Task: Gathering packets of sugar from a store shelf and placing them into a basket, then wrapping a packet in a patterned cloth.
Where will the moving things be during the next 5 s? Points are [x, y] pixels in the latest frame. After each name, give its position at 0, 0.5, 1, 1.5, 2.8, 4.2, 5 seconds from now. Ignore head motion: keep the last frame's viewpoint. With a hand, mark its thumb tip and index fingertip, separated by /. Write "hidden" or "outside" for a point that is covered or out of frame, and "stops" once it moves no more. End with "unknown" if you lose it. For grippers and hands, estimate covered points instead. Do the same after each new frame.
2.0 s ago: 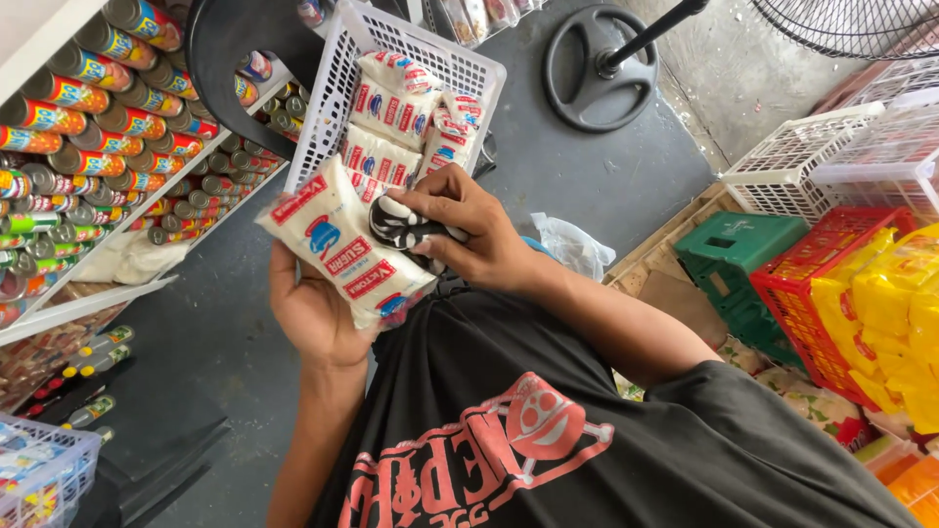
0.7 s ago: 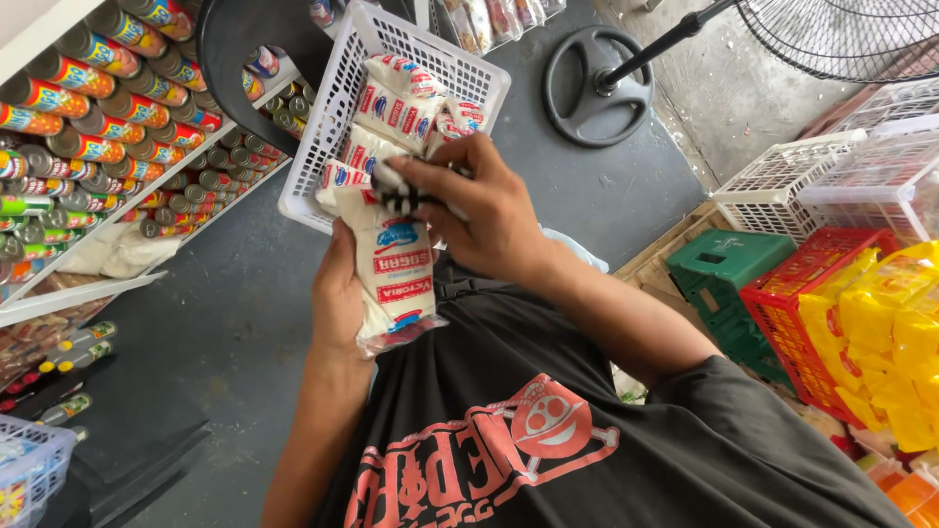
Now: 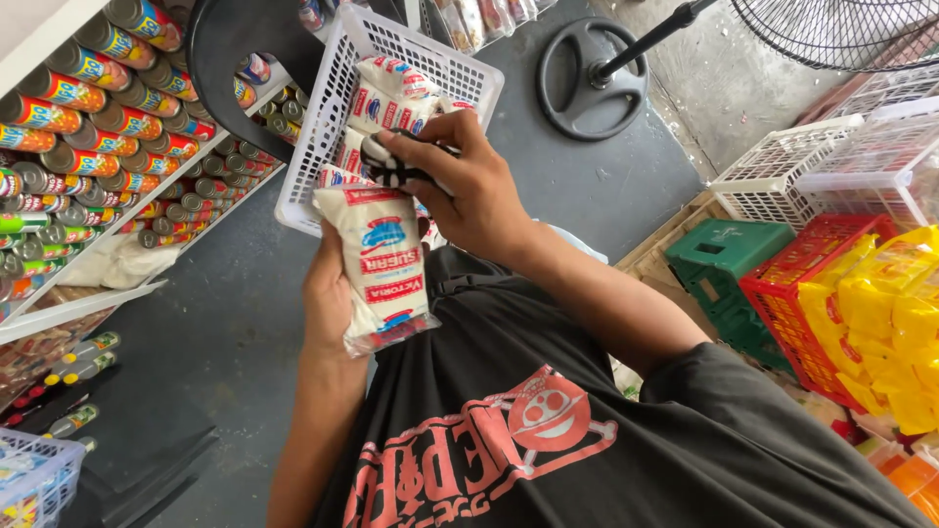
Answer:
white Victoria sugar packet: [380, 267] [354, 259] [369, 273] [332, 256] [341, 276] [381, 280] [369, 299]
black and white patterned cloth: [393, 160] [379, 279] [368, 210] [366, 311] [346, 339] [401, 190] [420, 123]
left hand: [317, 224]/[364, 197] [298, 226]/[345, 201] [312, 237]/[362, 207] [278, 236]/[325, 204] [320, 252]/[318, 236] [336, 232]/[385, 210] [299, 289]/[312, 269]
right hand: [413, 195]/[385, 151] [395, 318]/[361, 275] [381, 240]/[355, 191] [392, 344]/[342, 317] [384, 343]/[336, 329] [398, 212]/[388, 173] [345, 240]/[317, 259]

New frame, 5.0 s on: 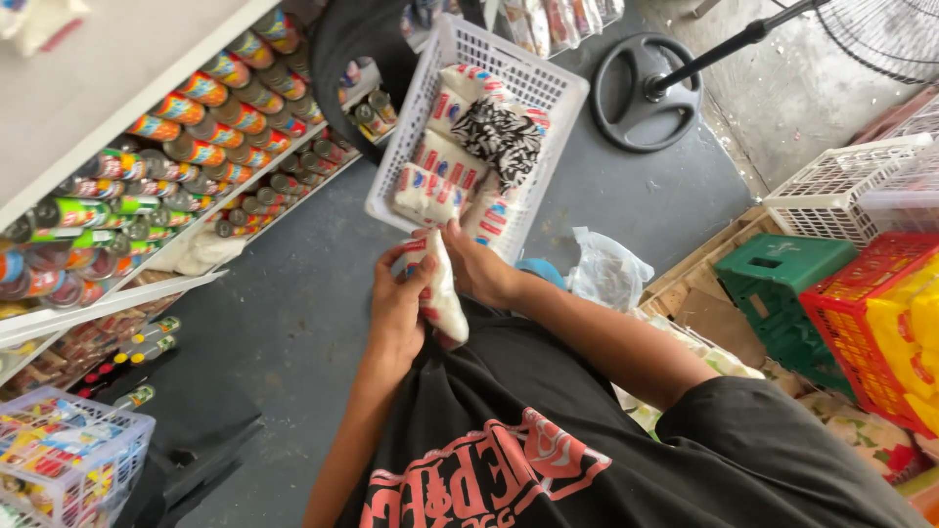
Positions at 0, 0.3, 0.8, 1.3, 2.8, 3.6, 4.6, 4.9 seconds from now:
white Victoria sugar packet: [439, 286] [283, 320] [88, 300] [79, 216] outside outside stops
left hand: [420, 258]/[419, 243] [267, 295]/[275, 280] [206, 346]/[249, 306] [154, 233]/[163, 207] outside [316, 212]/[311, 196] [225, 193]/[213, 166] [233, 199]/[213, 172]
right hand: [457, 217]/[418, 236] [325, 350]/[320, 312] [181, 225]/[183, 181] [184, 237]/[204, 157] outside unknown

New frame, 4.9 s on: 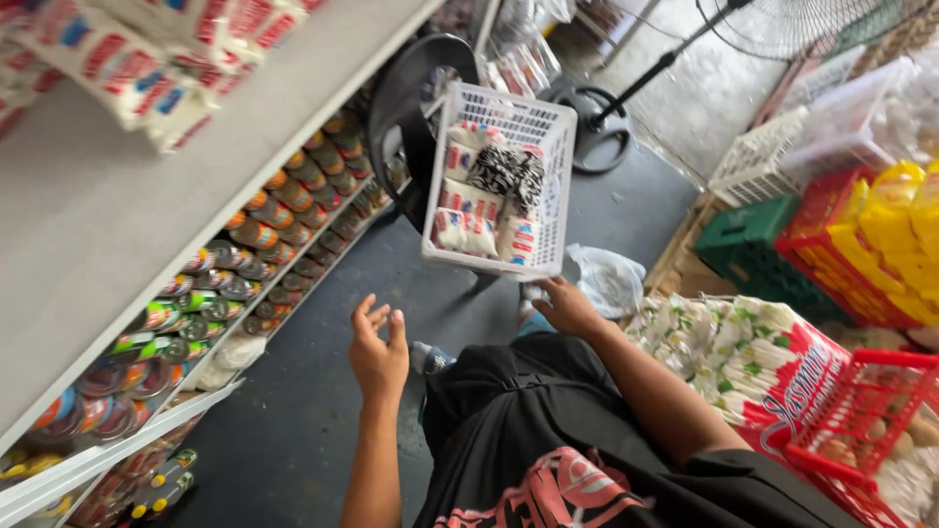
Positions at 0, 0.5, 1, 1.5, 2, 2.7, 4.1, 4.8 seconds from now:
black and white patterned cloth: [508, 175] [508, 175] [535, 177] [547, 255] [569, 307] [515, 286] [503, 302] [596, 240]
white Victoria sugar packet: [475, 135] [475, 135] [475, 135] [475, 135] [509, 156] [574, 153] [544, 210] [589, 174]
left hand: [399, 311]/[374, 295] [508, 249]/[496, 239] [548, 224]/[536, 221] [553, 211]/[544, 221] [555, 266]/[554, 269] [508, 248]/[503, 243] [466, 226]/[524, 176] [599, 206]/[583, 177]
right hand: [535, 301]/[533, 282] [580, 239]/[572, 225] [548, 188]/[544, 143] [552, 203]/[540, 210] [518, 153]/[520, 164] [583, 179]/[584, 177] [592, 333]/[563, 301] [629, 205]/[605, 160]

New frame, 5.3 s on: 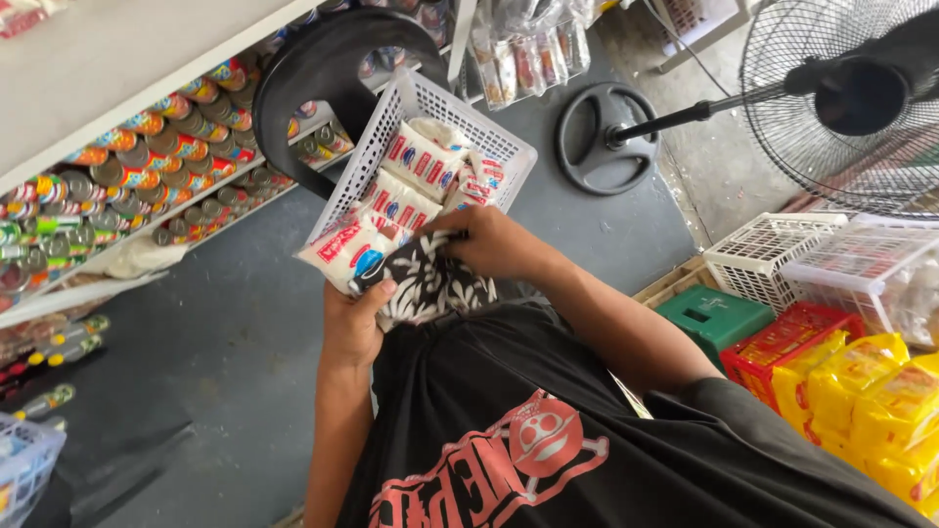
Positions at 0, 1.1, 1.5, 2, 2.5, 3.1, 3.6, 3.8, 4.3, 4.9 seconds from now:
black and white patterned cloth: [431, 279] [400, 256] [384, 259] [375, 303] [393, 323] [395, 326] [423, 280] [412, 294] [367, 333] [397, 223]
white Victoria sugar packet: [357, 255] [342, 277] [324, 265] [336, 277] [352, 285] [349, 280] [368, 291] [357, 290] [351, 292] [388, 300]
left hand: [389, 284]/[372, 240] [318, 264]/[350, 230] [308, 254]/[334, 222] [304, 252]/[338, 225] [331, 242]/[351, 229] [325, 235]/[344, 220] [318, 263]/[349, 228] [349, 263]/[368, 237] [267, 260]/[350, 212] [354, 259]/[396, 247]
right hand: [447, 259]/[419, 237] [425, 267]/[398, 221] [384, 303]/[379, 231] [382, 339]/[352, 280] [425, 324]/[369, 303] [425, 323]/[375, 304] [411, 298]/[394, 255] [401, 305]/[390, 269] [383, 346]/[342, 310] [396, 238]/[382, 197]

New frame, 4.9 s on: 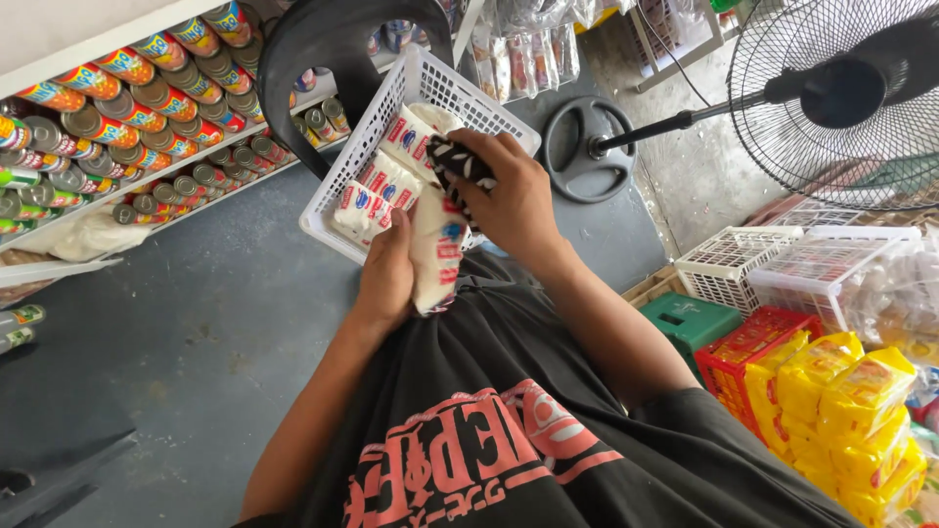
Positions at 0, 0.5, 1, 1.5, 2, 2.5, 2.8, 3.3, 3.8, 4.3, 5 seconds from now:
black and white patterned cloth: [459, 169] [468, 186] [484, 220] [438, 275] [457, 190] [487, 182] [481, 221] [449, 291] [457, 231] [340, 243] [340, 243]
white Victoria sugar packet: [437, 249] [454, 249] [410, 230] [394, 222] [409, 237] [435, 252] [407, 231] [432, 288] [335, 329] [230, 435] [135, 312]
left hand: [399, 211]/[437, 206] [446, 227]/[455, 211] [348, 194]/[428, 200] [366, 187]/[392, 178] [368, 189]/[395, 171] [422, 240]/[416, 194] [391, 230]/[413, 193] [389, 273]/[424, 241] [256, 336]/[314, 275] [155, 441]/[230, 383] outside/[5, 316]
right hand: [455, 185]/[449, 139] [459, 206]/[461, 164] [492, 242]/[460, 199] [452, 288]/[414, 280] [466, 210]/[428, 176] [474, 194]/[477, 145] [484, 231]/[486, 182] [472, 295]/[435, 283] [451, 227]/[450, 202] [352, 310]/[345, 311] [97, 301]/[113, 294]

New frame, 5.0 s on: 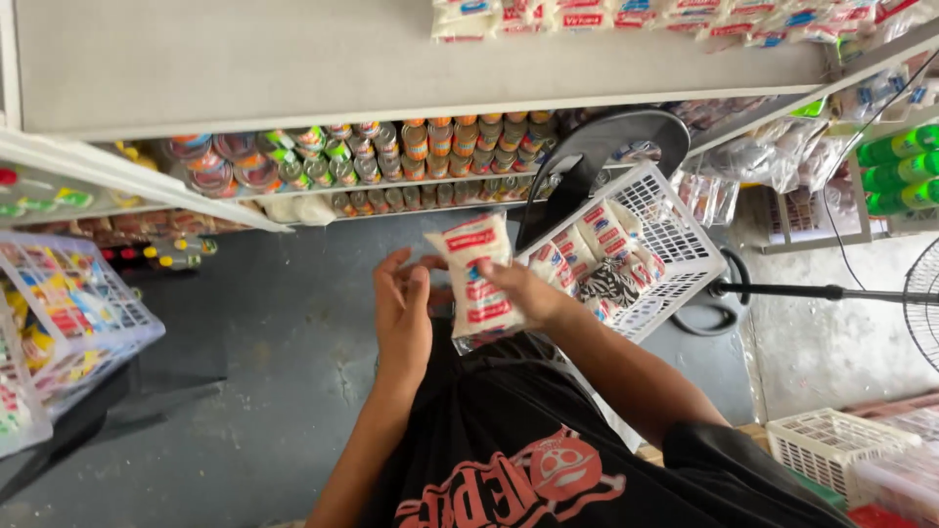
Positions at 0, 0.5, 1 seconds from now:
white Victoria sugar packet: [478, 280] [418, 161] outside
left hand: [427, 272]/[414, 248] [404, 176]/[404, 170] [374, 5]/outside
right hand: [478, 262]/[454, 261] [438, 174]/[448, 120] [412, 31]/outside

